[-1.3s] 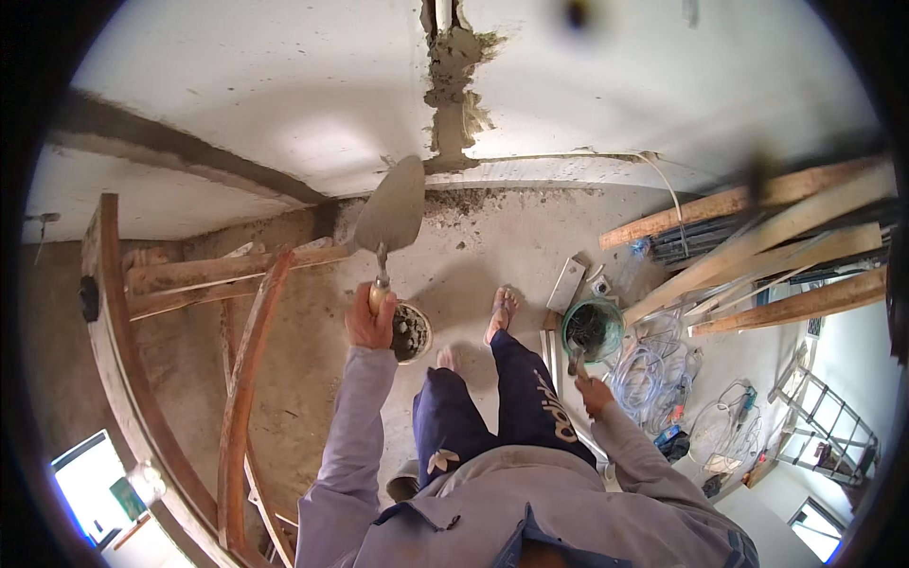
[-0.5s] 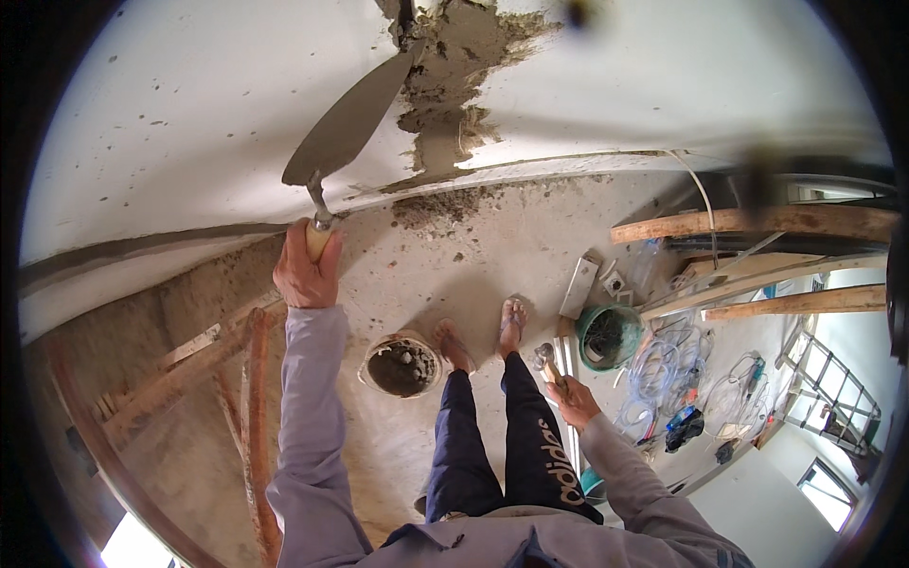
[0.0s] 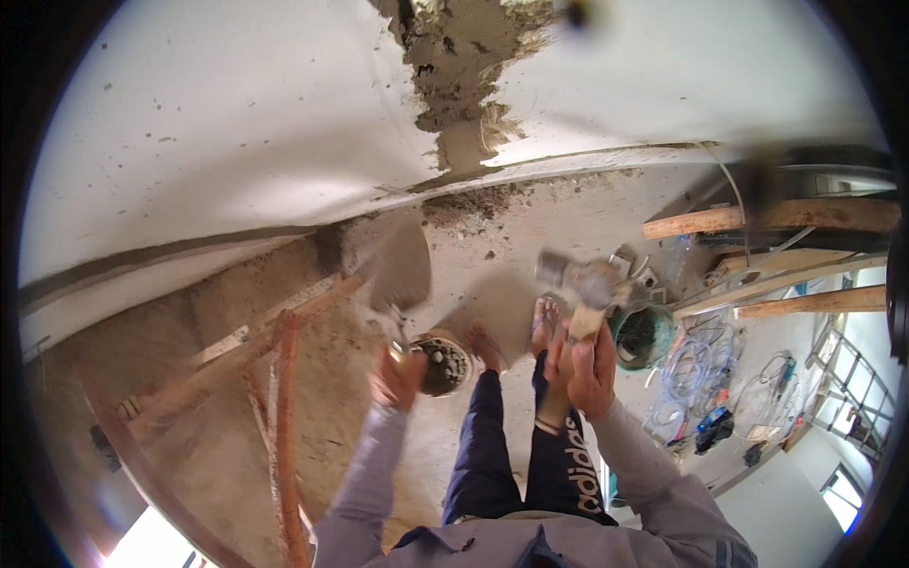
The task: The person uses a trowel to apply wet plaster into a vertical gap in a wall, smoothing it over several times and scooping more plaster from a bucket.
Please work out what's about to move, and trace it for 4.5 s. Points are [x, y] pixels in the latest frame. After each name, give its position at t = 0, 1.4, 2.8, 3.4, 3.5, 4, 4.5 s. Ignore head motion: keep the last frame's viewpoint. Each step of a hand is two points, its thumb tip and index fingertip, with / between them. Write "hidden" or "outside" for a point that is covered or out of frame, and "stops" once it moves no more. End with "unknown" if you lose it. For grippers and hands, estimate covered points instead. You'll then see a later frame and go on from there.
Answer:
pointed steel trowel with wooden handle: [396, 298] [460, 402] [453, 388] [451, 393] [461, 389] [499, 356] [539, 345]
ball-peen hammer with wooden handle: [581, 324] [522, 205] [549, 228] [574, 308] [584, 300] [607, 305] [609, 326]
left hand: [420, 361]/[396, 347] [476, 442]/[457, 429] [463, 437]/[446, 429] [467, 431]/[462, 433] [476, 430]/[471, 431] [512, 398]/[512, 400] [557, 391]/[560, 381]
right hand: [584, 340]/[567, 323] [494, 197]/[473, 200] [520, 226]/[497, 230] [572, 318]/[582, 304] [580, 312]/[591, 299] [598, 311]/[615, 299] [545, 378]/[544, 386]

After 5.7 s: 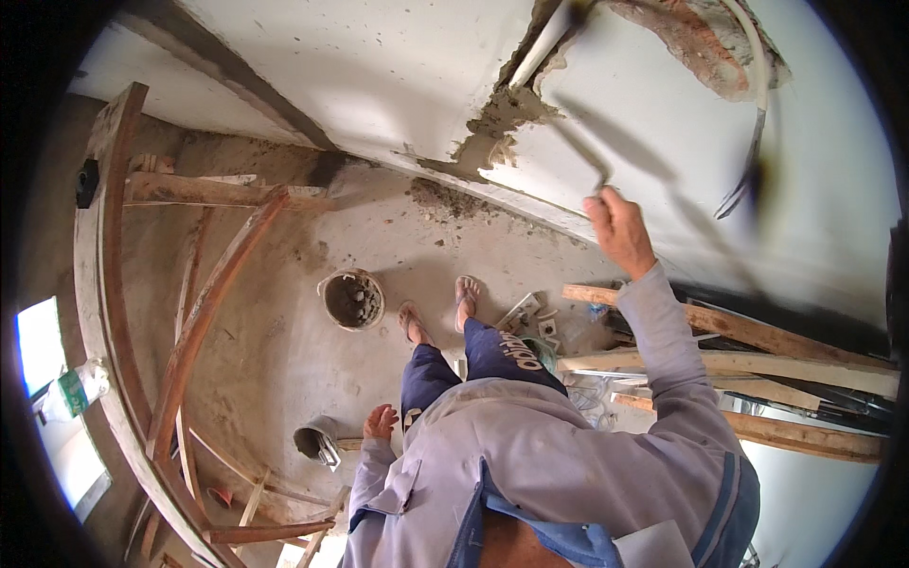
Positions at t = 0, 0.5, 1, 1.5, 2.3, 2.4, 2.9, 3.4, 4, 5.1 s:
pointed steel trowel with wooden handle: [589, 159] [595, 143] [581, 140] [595, 143] [538, 135] [548, 132] [527, 154] [524, 172] [577, 139] [606, 136]
left hand: [386, 408]/[388, 405] [373, 389]/[374, 386] [377, 376]/[378, 372] [390, 389]/[391, 385] [386, 398]/[386, 393] [387, 392]/[386, 387] [390, 403]/[391, 400] [392, 400]/[392, 397] [391, 397]/[392, 391] [379, 372]/[380, 368]
right hand: [583, 199]/[594, 206] [588, 192]/[600, 197] [590, 185]/[606, 183] [581, 190]/[592, 193] [550, 179]/[560, 178] [560, 176]/[566, 179] [541, 187]/[551, 185] [533, 205]/[544, 202] [576, 195]/[588, 197] [607, 193]/[620, 184]

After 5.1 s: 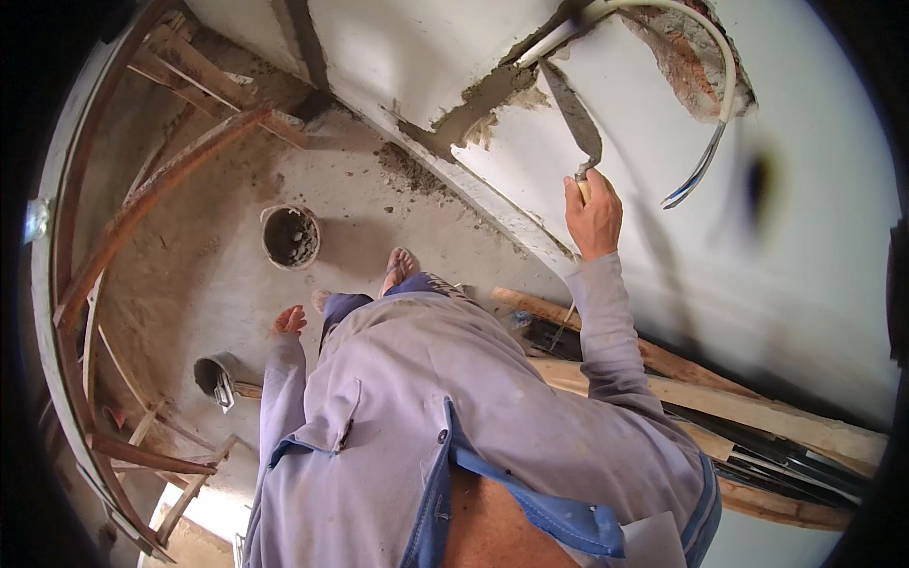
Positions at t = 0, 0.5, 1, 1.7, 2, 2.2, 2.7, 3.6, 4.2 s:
pointed steel trowel with wooden handle: [584, 133] [582, 143] [442, 208] [305, 245] [301, 248] [312, 238] [302, 249] [318, 257] [594, 130]
left hand: [297, 309]/[299, 307] [299, 325]/[301, 322] [334, 358]/[320, 348] [315, 379]/[310, 371] [313, 376]/[307, 369] [312, 376]/[307, 369] [309, 373]/[304, 366] [295, 358]/[289, 344] [288, 347]/[280, 339]
right hand: [568, 181]/[582, 179] [570, 184]/[571, 203] [446, 249]/[457, 246] [318, 260]/[320, 250] [304, 254]/[313, 259] [317, 251]/[326, 246] [306, 264]/[312, 256] [342, 282]/[344, 270] [628, 160]/[625, 156]

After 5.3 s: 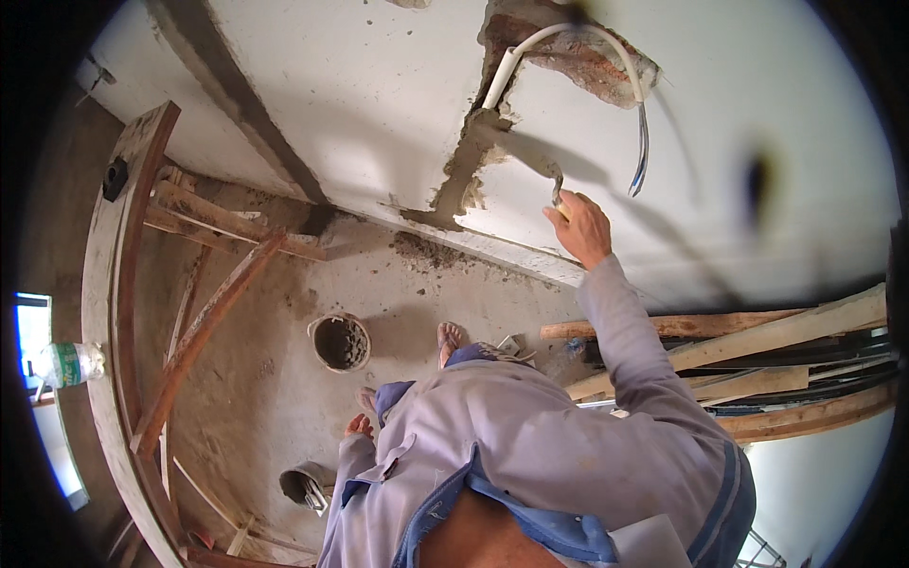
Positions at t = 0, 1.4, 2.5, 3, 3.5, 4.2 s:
pointed steel trowel with wooden handle: [541, 162] [358, 329] [373, 342] [364, 357] [368, 354] [588, 149]
left hand: [365, 416]/[362, 412] [406, 463]/[399, 458] unknown
right hand: [554, 209]/[567, 202] [371, 340]/[372, 335] [380, 350]/[389, 349] [372, 369]/[375, 361] [389, 370]/[390, 360] [626, 156]/[624, 168]

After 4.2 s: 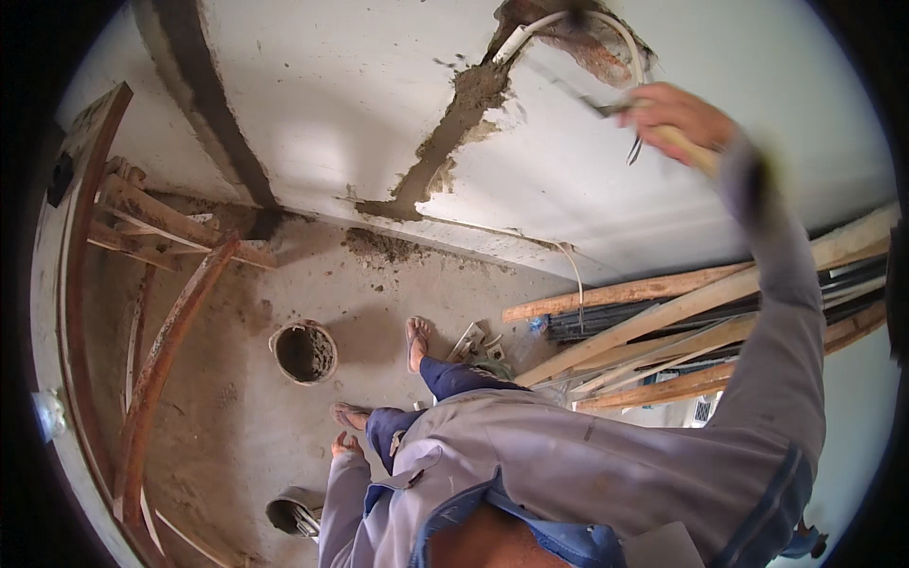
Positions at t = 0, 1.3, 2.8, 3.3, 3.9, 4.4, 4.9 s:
pointed steel trowel with wooden handle: [596, 106] [557, 91] [562, 82] [520, 127] [534, 124] [557, 110] [517, 133]
left hand: [355, 439]/[344, 434] [282, 332]/[281, 323] [281, 354]/[283, 345] [271, 343]/[273, 336] [267, 353]/[267, 344] [271, 339]/[270, 329] [251, 355]/[249, 344]
right hand: [636, 113]/[627, 125] [572, 141]/[587, 137] [597, 119]/[604, 112] [526, 170]/[540, 168] [540, 168]/[552, 159] [552, 155]/[566, 146] [512, 165]/[508, 175]

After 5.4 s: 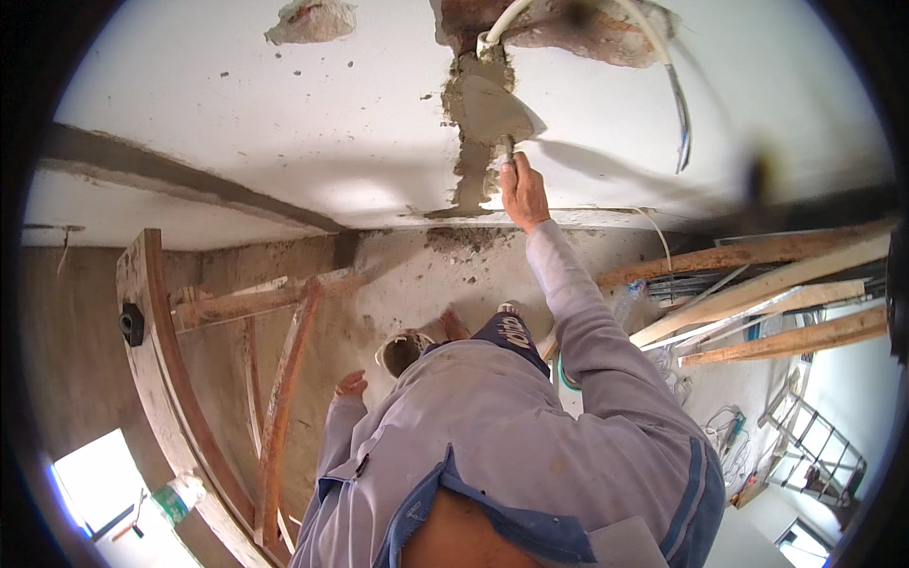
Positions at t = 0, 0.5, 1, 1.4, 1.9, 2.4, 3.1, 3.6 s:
pointed steel trowel with wooden handle: [500, 122] [510, 175] [550, 86] [545, 113] [515, 127] [547, 184] [423, 347] [425, 352]
left hand: [364, 382]/[362, 371] [394, 405]/[391, 394] [421, 369]/[415, 356] [390, 377]/[386, 366] [400, 358]/[397, 346] [445, 394]/[440, 387] [514, 444]/[501, 442] [508, 454]/[501, 449]
right hand: [503, 164]/[510, 163] [530, 212]/[540, 208] [560, 139]/[573, 138] [546, 158]/[548, 166] [517, 174]/[526, 177] [552, 229]/[563, 228] [442, 349]/[443, 344] [438, 363]/[439, 357]

